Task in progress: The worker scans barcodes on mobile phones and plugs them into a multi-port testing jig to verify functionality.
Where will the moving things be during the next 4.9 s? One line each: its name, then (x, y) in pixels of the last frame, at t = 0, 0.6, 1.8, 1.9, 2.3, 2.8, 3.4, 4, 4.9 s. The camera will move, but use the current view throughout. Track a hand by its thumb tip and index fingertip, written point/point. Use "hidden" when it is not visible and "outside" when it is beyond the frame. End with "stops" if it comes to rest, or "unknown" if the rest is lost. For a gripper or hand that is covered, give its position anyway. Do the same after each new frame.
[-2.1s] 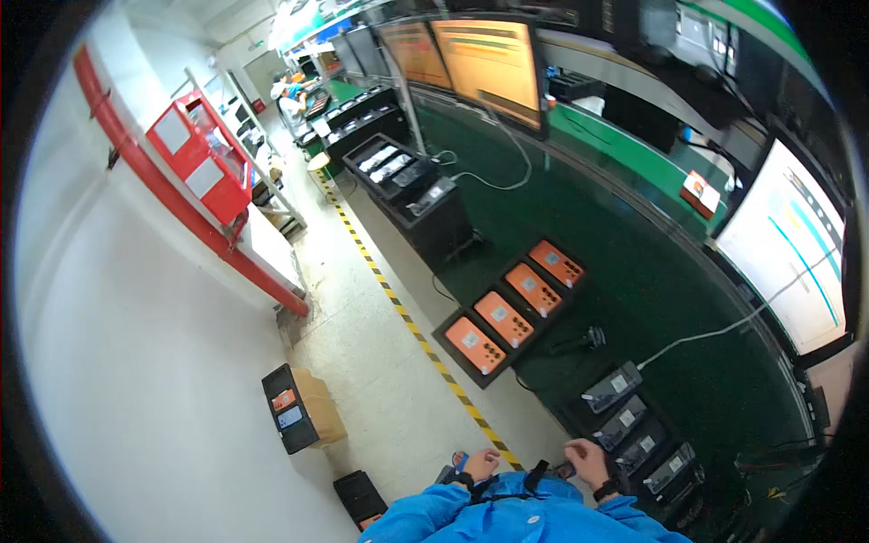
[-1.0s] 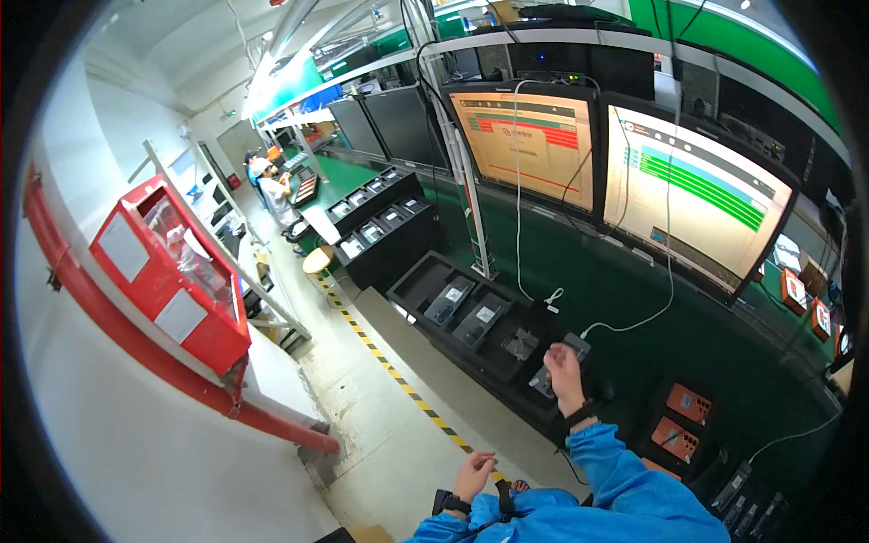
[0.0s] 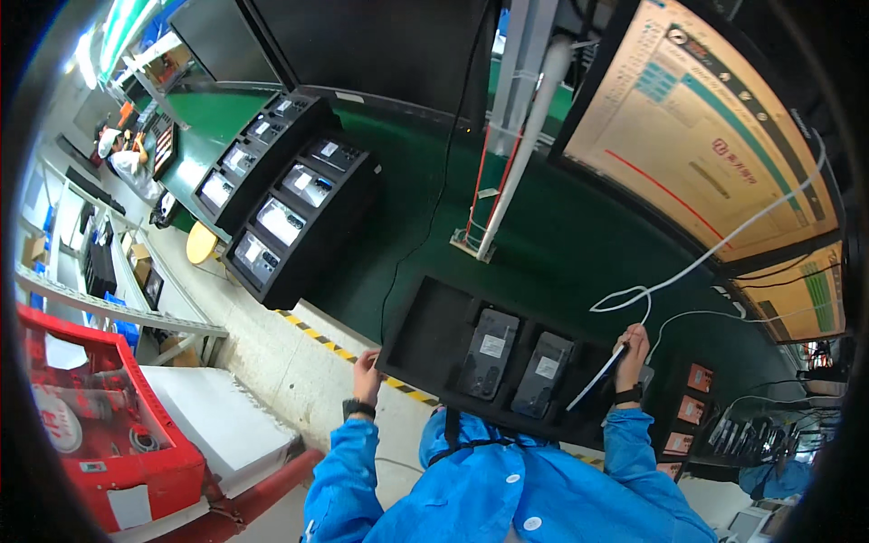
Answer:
dark phone with white label: (591, 383) (603, 394) (589, 378) (587, 382) (589, 381) (588, 387) (599, 396) (605, 402) (589, 417)
white USB cable: (706, 255) (682, 287) (633, 241) (640, 234) (653, 239) (642, 245) (683, 271) (671, 273) (708, 246)
black and blue barcode scanner: hidden hidden (566, 388) (560, 391) (562, 403) (508, 380) (476, 320) (457, 286) (457, 286)
left hand: (381, 357)/(382, 353) (402, 335)/(400, 328) (546, 412)/(541, 413) (545, 413)/(539, 416) (550, 425)/(539, 429) (488, 404)/(486, 389) (388, 353)/(385, 347) (496, 371)/(492, 347) (578, 407)/(585, 396)
right hand: (641, 328)/(628, 333) (648, 344)/(640, 356) (629, 330)/(617, 345) (628, 333)/(617, 348) (632, 334)/(619, 347) (627, 333)/(612, 343) (651, 348)/(633, 357) (633, 367)/(622, 366) (608, 407)/(611, 401)

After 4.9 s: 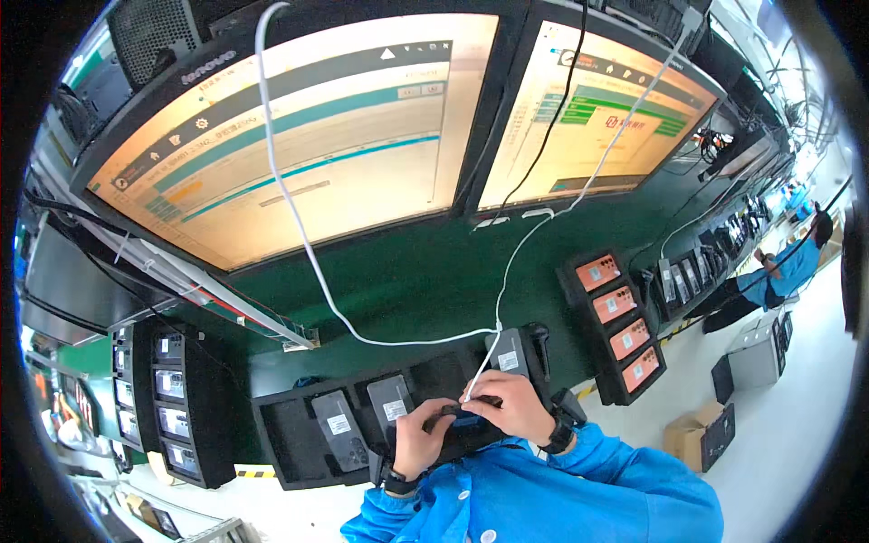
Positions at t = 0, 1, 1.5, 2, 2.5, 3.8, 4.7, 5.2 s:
dark phone with white label: (460, 425) (440, 372) (440, 372) (440, 372) (446, 375) (469, 287) (458, 293) (458, 293)
dark phone with white label: (509, 361) (512, 367) (523, 363) (383, 419) (296, 439) (350, 335) stops
black foam tray: (396, 413) (396, 413) (396, 413) (396, 413) (396, 417) (410, 318) (398, 324) (398, 324)
white USB cable: (316, 265) (367, 210) stops
white USB cable: (568, 209) (568, 209) (580, 199) (566, 221) (556, 223) stops
black barcode scanner: (539, 339) hidden hidden hidden hidden hidden (558, 344) (501, 400)
left hand: (450, 419)/(449, 406) (405, 390)/(397, 372) (488, 404)/(477, 379) (388, 451)/(374, 435) (314, 462)/(297, 446) (335, 353)/(326, 350) (367, 413)/(368, 407) (438, 405)/(439, 397)
right hand: (466, 408)/(469, 399) (503, 324)/(512, 314) (547, 301)/(539, 314) (552, 323)/(546, 340) (552, 369)/(557, 354) (489, 310)/(493, 298) (552, 362)/(550, 356) (503, 426)/(500, 420)

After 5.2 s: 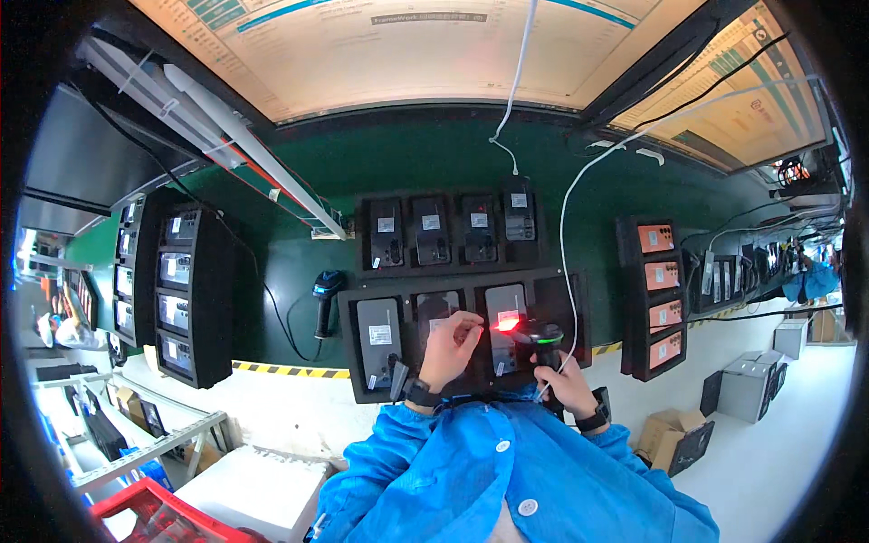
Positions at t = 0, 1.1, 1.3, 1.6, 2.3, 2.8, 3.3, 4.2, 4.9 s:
dark phone with white label: (508, 330) (504, 305) (503, 295) (515, 327) (515, 309) (514, 299) (512, 310) (512, 319) (512, 319)
white USB cable: (597, 159) (597, 159) (597, 159) (597, 159) (597, 159) (551, 203) (639, 211) stops
left hand: (477, 331)/(479, 322) (502, 299)/(481, 287) (497, 300)/(486, 277) (526, 313)/(520, 301) (546, 338)/(543, 326) (469, 349)/(459, 336) (447, 469)/(451, 470) (439, 428)/(436, 425) (564, 414)/(563, 410)
right hand: (537, 371)/(534, 362) (596, 266)/(581, 265) (604, 268)/(591, 259) (587, 276)/(574, 270) (559, 338)/(561, 333) (516, 252)/(525, 239) (521, 294)/(537, 264) (555, 412)/(553, 406) (611, 410)/(608, 405)

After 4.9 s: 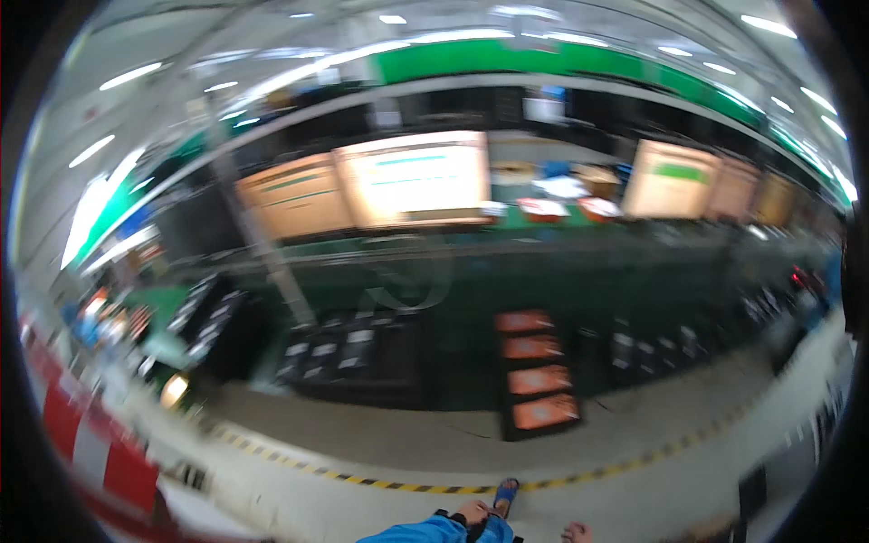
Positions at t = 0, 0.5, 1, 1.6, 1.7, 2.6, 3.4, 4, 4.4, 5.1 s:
white USB cable: hidden (656, 245) (656, 245) (680, 237) (682, 237) (680, 239) (659, 224) (665, 233) (664, 229) (679, 225)
black barcode scanner: hidden (583, 342) (583, 342) (583, 342) (583, 342) (568, 359) (627, 372) (632, 373) (632, 370) (583, 345)
left hand: (487, 516)/(488, 513) (635, 478)/(635, 477) (621, 369)/(615, 365) (632, 362)/(625, 356) (634, 363)/(628, 356) (570, 372)/(556, 377) (631, 388)/(616, 394) (634, 389)/(623, 393) (633, 387)/(627, 392) (642, 359)/(634, 353)
right hand: (568, 526)/(566, 524) outside (667, 499)/(664, 499) (665, 348)/(663, 349) (658, 343)/(656, 344) (662, 355)/(660, 360) (640, 349)/(639, 356) (639, 342)/(637, 351) (639, 347)/(636, 353) (651, 348)/(649, 355)

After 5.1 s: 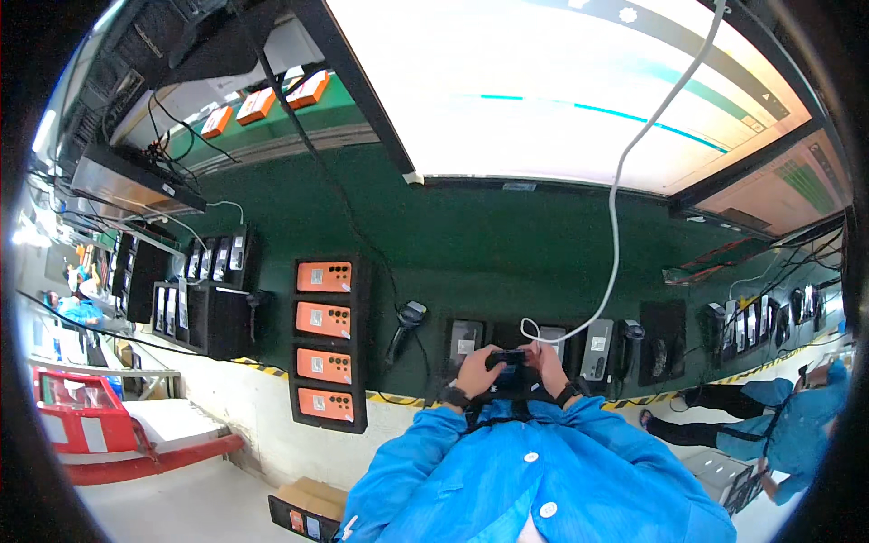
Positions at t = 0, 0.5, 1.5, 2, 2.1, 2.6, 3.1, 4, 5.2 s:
white USB cable: (614, 217) (587, 241) (569, 173) (592, 222) stops
dark phone with white label: (511, 368) (513, 377) (503, 361) (510, 344) stops
dark phone with white label: (551, 346) (551, 346) (551, 346) (551, 346) (551, 346) (551, 346) (551, 346) (543, 360) (563, 373)
black barcode scanner: (631, 337) (631, 337) (631, 337) (631, 337) (631, 337) (629, 337) (574, 365) (639, 340) (638, 326)
left hand: (500, 364)/(495, 347) (511, 370)/(509, 359) (502, 348)/(500, 329) (483, 394)/(477, 382) (474, 406)/(468, 396) (471, 410)/(464, 399) (496, 385)/(496, 376) (555, 403)/(539, 363) (550, 375)/(547, 359)
right hand: (533, 342)/(527, 351) (522, 359)/(521, 353) (554, 350)/(560, 338) (593, 314)/(599, 315) (595, 318)/(598, 322) (623, 347)/(634, 345) (571, 387)/(582, 377) (623, 354)/(638, 353) (572, 360)/(573, 354)

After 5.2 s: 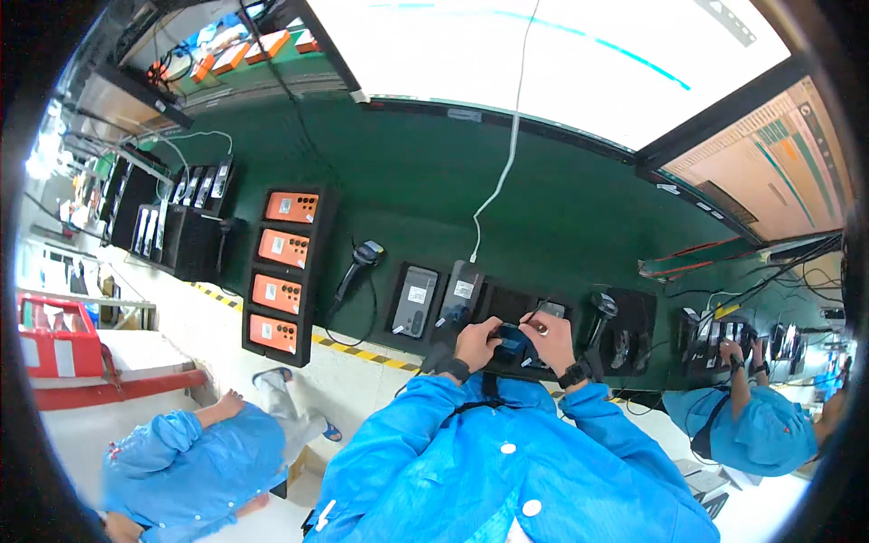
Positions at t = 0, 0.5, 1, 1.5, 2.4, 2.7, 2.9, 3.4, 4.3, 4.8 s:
dark phone with white label: (511, 341) (514, 321) (514, 314) (514, 314) hidden hidden hidden hidden hidden hidden
left hand: (499, 342)/(499, 325) (468, 342)/(463, 320) (392, 435)/(389, 430) (373, 449)/(371, 444) (280, 430)/(282, 428) (216, 361)/(217, 358) (165, 297)/(163, 294) (157, 233)/(156, 227) stops
right hand: (522, 328)/(525, 322) (527, 285)/(533, 280) (445, 370)/(439, 359) (384, 384)/(385, 377) (176, 360)/(179, 358) (150, 303)/(154, 300) (155, 270)/(158, 265) (176, 230)/(180, 220) (204, 240)/(214, 237) (204, 243)/(214, 241)

